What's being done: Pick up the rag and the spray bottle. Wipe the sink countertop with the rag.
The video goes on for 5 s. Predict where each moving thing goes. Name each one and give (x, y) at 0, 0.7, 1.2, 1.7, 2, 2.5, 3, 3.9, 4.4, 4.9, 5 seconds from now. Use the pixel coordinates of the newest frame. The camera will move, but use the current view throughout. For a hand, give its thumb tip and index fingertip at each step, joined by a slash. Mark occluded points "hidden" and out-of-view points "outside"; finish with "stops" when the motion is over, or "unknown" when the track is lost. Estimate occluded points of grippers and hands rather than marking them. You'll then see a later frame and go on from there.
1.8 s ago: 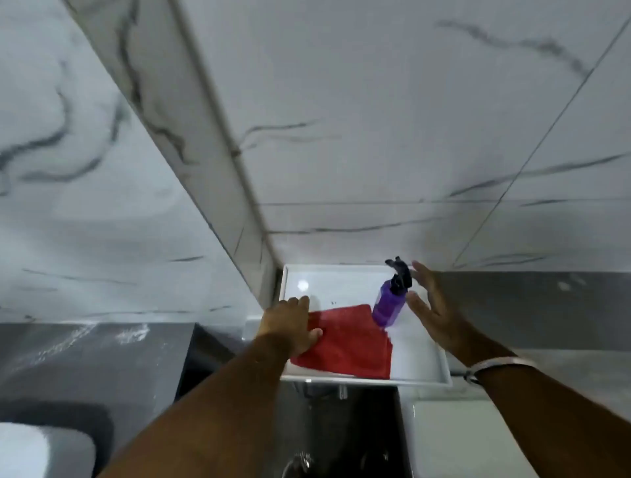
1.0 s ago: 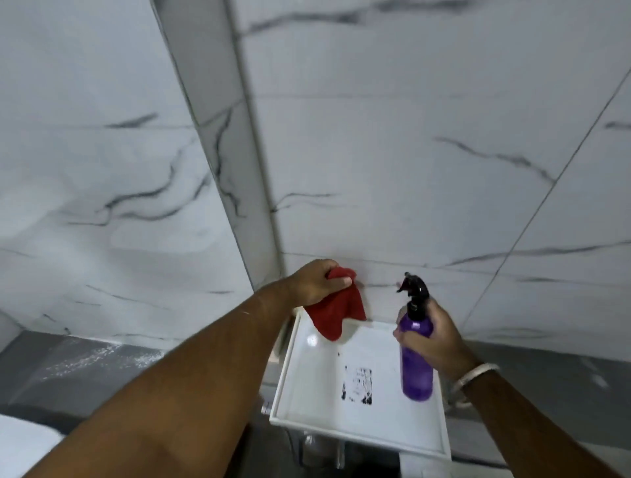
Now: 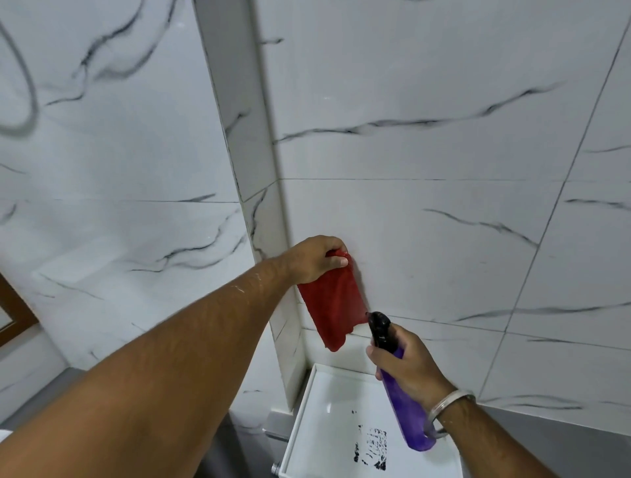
red rag: (333, 301) (333, 325) (314, 358) (145, 389) (77, 417) (66, 404) (150, 408) (62, 385) (166, 425) outside (169, 435)
purple spray bottle: (400, 386) (413, 411) (408, 405) hidden hidden hidden hidden hidden hidden hidden hidden
left hand: (345, 259)/(345, 261) (339, 291)/(339, 288) (316, 336)/(320, 320) (120, 370)/(130, 363) (22, 402)/(20, 394) (24, 413)/(26, 385) (18, 411)/(27, 388) (25, 411)/(26, 391) (50, 422)/(58, 396) (77, 459)/(45, 452) outside
right hand: (369, 348)/(373, 344) (396, 394)/(401, 386) (363, 474)/(366, 429) (171, 382)/(162, 376) (103, 437)/(100, 420) (38, 440)/(36, 424) (147, 426)/(136, 411) (62, 399)/(57, 381) (163, 454)/(155, 430) outside (180, 456)/(165, 443)

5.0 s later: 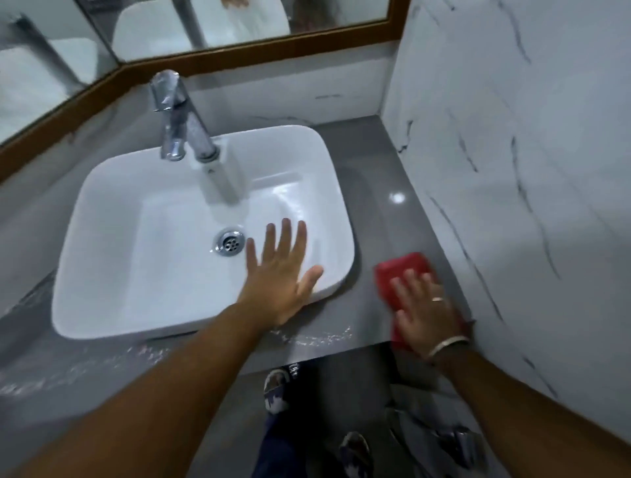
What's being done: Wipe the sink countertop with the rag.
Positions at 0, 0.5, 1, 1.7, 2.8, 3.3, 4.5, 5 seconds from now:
red rag: (412, 291) (361, 313) (160, 365) (196, 357) (254, 347) (54, 375) (98, 305) hidden
left hand: (315, 264)/(298, 222) (123, 309)/(122, 263) (116, 305)/(123, 259) (112, 307)/(123, 261) (7, 373)/outside outside outside unknown
right hand: (403, 315)/(399, 285) (364, 331)/(369, 298) (168, 389)/(163, 357) (211, 376)/(217, 340) (235, 374)/(259, 343) (37, 388)/(44, 353) (93, 326)/(106, 298) unknown

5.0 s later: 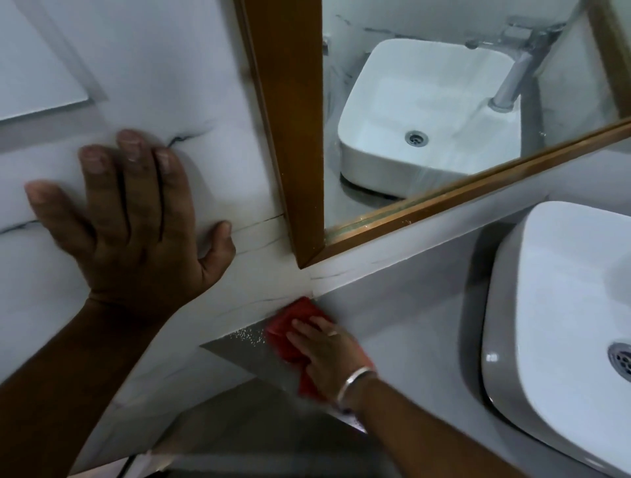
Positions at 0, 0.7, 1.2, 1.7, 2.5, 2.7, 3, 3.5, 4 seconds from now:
red rag: hidden hidden (305, 341) (274, 369) (359, 332) (404, 374) (450, 274) (358, 372) (364, 393)

